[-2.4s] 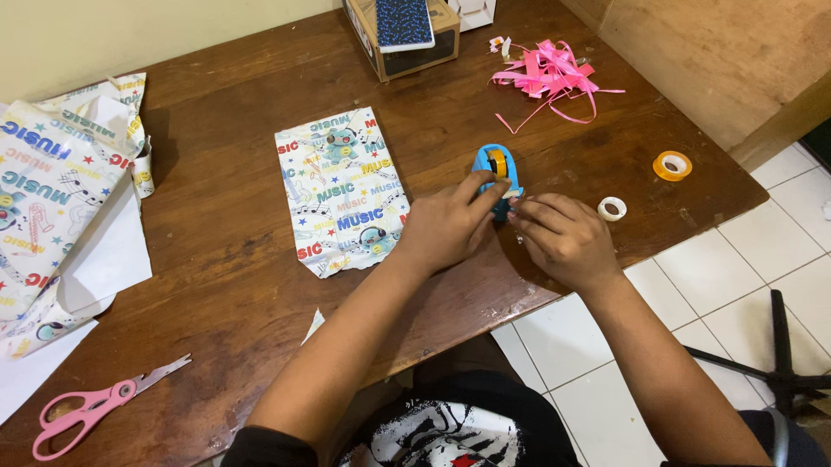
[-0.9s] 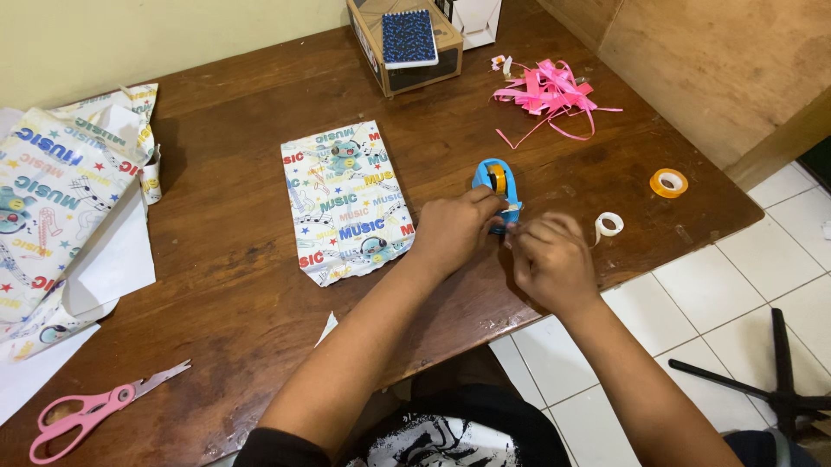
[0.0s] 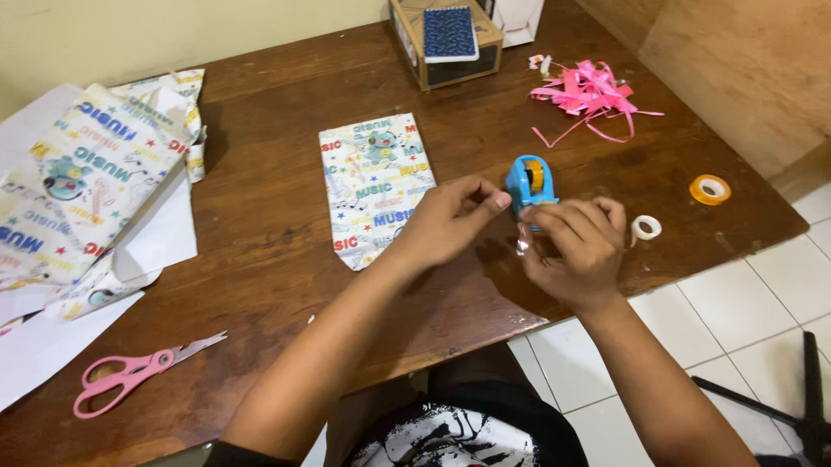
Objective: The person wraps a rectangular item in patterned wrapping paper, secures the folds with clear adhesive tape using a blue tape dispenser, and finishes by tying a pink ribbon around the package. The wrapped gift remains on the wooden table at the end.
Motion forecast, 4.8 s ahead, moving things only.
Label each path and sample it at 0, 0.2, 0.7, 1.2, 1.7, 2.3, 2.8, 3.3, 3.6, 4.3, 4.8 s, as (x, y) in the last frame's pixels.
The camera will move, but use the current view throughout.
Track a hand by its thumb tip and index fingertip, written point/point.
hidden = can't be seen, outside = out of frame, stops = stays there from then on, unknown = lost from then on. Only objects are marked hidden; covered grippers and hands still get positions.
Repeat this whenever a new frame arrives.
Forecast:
piece of clear tape: (522, 239) (475, 215) (403, 197) (398, 209) (399, 215) (390, 223) (381, 224) (380, 225) (378, 224) (352, 235) (347, 242)
left hand: (509, 196)/(501, 203) (461, 211)/(451, 234) (391, 202)/(392, 211) (403, 212)/(400, 220) (386, 220)/(385, 227) (384, 236)/(382, 238) (367, 233)/(362, 232) (359, 225)/(360, 221) (360, 227)/(355, 221) (346, 238)/(331, 230) (343, 249)/(320, 239)
right hand: (526, 223)/(527, 217) (482, 198)/(484, 189) (414, 180)/(412, 183) (400, 201)/(397, 195) (420, 184)/(408, 175) (397, 210)/(377, 204) (400, 225)/(393, 210) (401, 228)/(397, 216) (404, 225)/(399, 216) (379, 272)/(371, 242) (373, 246)/(375, 239)

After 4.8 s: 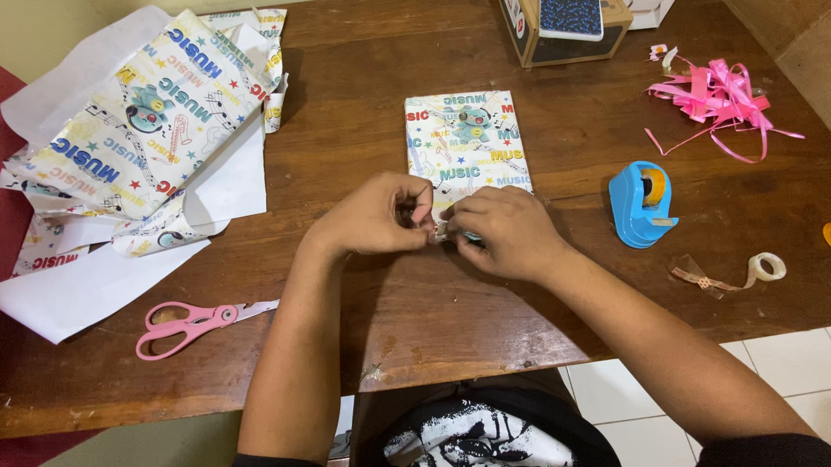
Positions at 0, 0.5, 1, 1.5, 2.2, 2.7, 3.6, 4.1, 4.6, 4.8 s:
piece of clear tape: (436, 232) (440, 234) (439, 231) (444, 232) (451, 228) (453, 226) (448, 226) (446, 228) stops
left hand: (430, 239)/(409, 225) (427, 250)/(422, 233) (427, 243)/(422, 228) (428, 243)/(418, 225) (445, 235)/(435, 192) (436, 228)/(420, 194) (441, 226)/(424, 190) (442, 226)/(428, 192) (437, 232)/(432, 203) (433, 239)/(436, 212)
right hand: (459, 239)/(461, 232) (458, 235)/(458, 224) (458, 221)/(456, 214) (472, 235)/(478, 225) (466, 233)/(469, 223) (474, 229)/(472, 220) (470, 227)/(459, 220) (459, 240)/(462, 230) stops

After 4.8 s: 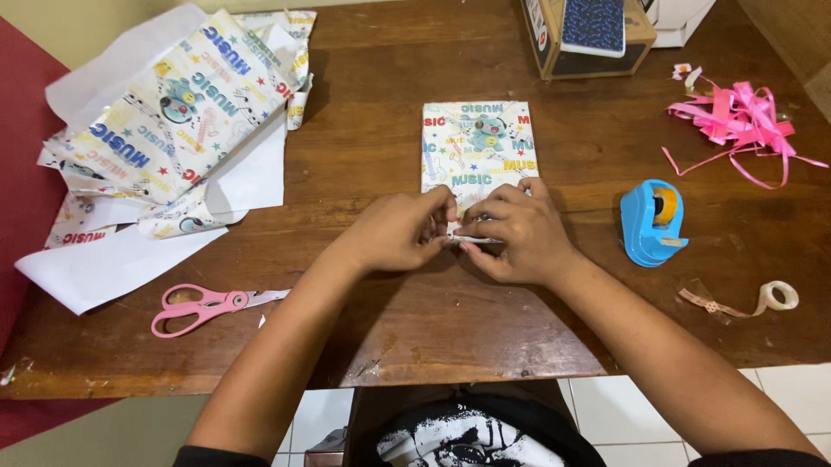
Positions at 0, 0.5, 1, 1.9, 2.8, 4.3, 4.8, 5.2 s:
piece of clear tape: (452, 233) (454, 236) (454, 234) (455, 231) (453, 220) (446, 206) (445, 214) hidden
left hand: (442, 240)/(447, 213) (451, 238)/(461, 211) (451, 234)/(460, 198) (447, 226)/(452, 219) (449, 210)/(446, 175) (448, 190)/(417, 160) (448, 219)/(420, 168) (439, 189)/(419, 169)
right hand: (467, 246)/(470, 235) (461, 249)/(477, 235) (458, 246)/(474, 229) (455, 245)/(476, 231) (450, 244)/(474, 236) (449, 239)/(455, 215) (448, 240)/(450, 192) (447, 241)/(452, 192)

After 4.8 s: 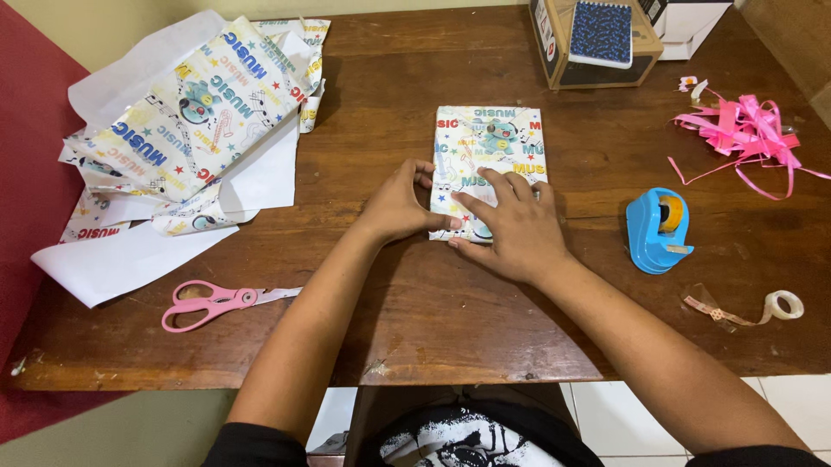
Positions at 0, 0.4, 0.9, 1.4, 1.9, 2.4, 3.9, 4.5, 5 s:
blue tape dispenser: (658, 230) (658, 230) (658, 230) (658, 230) (671, 228) stops
left hand: (456, 225)/(430, 174) (448, 195)/(428, 175) (432, 174)/(427, 174) (523, 166)/(518, 156) (685, 263)/(686, 249) (655, 258)/(655, 253) (671, 269)/(665, 259) (669, 284)/(657, 273) (642, 289)/(653, 276)
right hand: (456, 245)/(459, 198) (456, 246)/(461, 198) (494, 245)/(492, 212) (722, 261)/(745, 209) (694, 276)/(718, 234) (679, 272)/(698, 238) (676, 265)/(684, 243) (677, 270)/(683, 249) (670, 258)/(681, 243)

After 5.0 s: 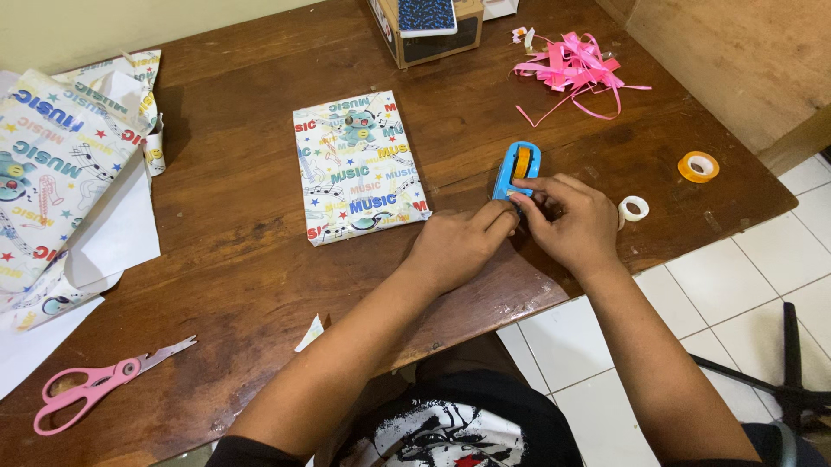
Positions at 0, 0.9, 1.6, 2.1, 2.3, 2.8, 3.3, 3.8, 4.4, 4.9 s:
piece of clear tape: (514, 205) (512, 207) (494, 215) (410, 213) (389, 203) (363, 198) (361, 185) (381, 203) (388, 203) (378, 193)
left hand: (501, 232)/(505, 219) (490, 233)/(503, 220) (478, 224)/(481, 218) (392, 210)/(393, 202) (370, 211)/(374, 207) (342, 190)/(341, 189) (341, 171)/(347, 167) (369, 201)/(382, 200) (355, 209)/(371, 203) (356, 195)/(363, 186)
right hand: (514, 199)/(519, 184) (510, 208)/(521, 185) (533, 191)/(539, 178) (456, 199)/(432, 220) (406, 199)/(381, 187) (383, 202)/(378, 200) (403, 189)/(382, 174) (416, 172)/(387, 198) (408, 197)/(402, 187) (398, 199)/(395, 177)

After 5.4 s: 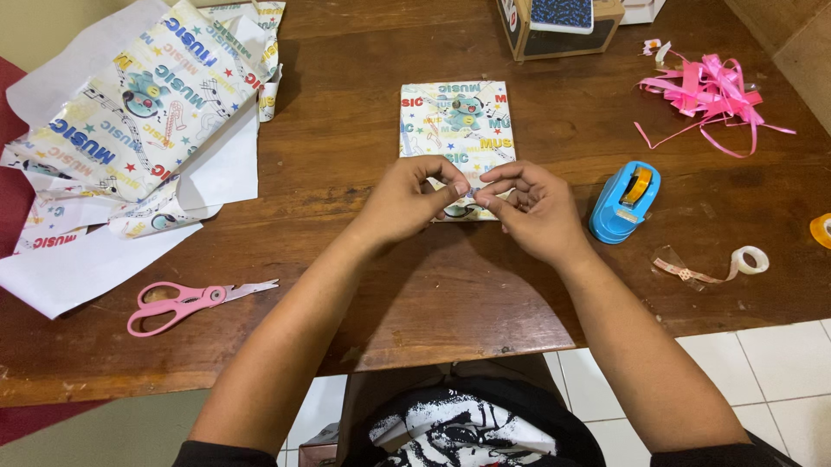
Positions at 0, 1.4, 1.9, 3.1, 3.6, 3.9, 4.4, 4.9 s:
left hand: (466, 188)/(461, 190) (457, 219)/(452, 211) (462, 206)/(454, 200) (457, 219)/(450, 202) (456, 199)/(453, 193) stops
right hand: (483, 199)/(485, 179) (474, 208)/(479, 199) (473, 209)/(479, 188) (469, 211)/(480, 167) (471, 208)/(479, 167) (470, 207)/(477, 167) (476, 203)/(485, 180) (485, 212)/(466, 206)

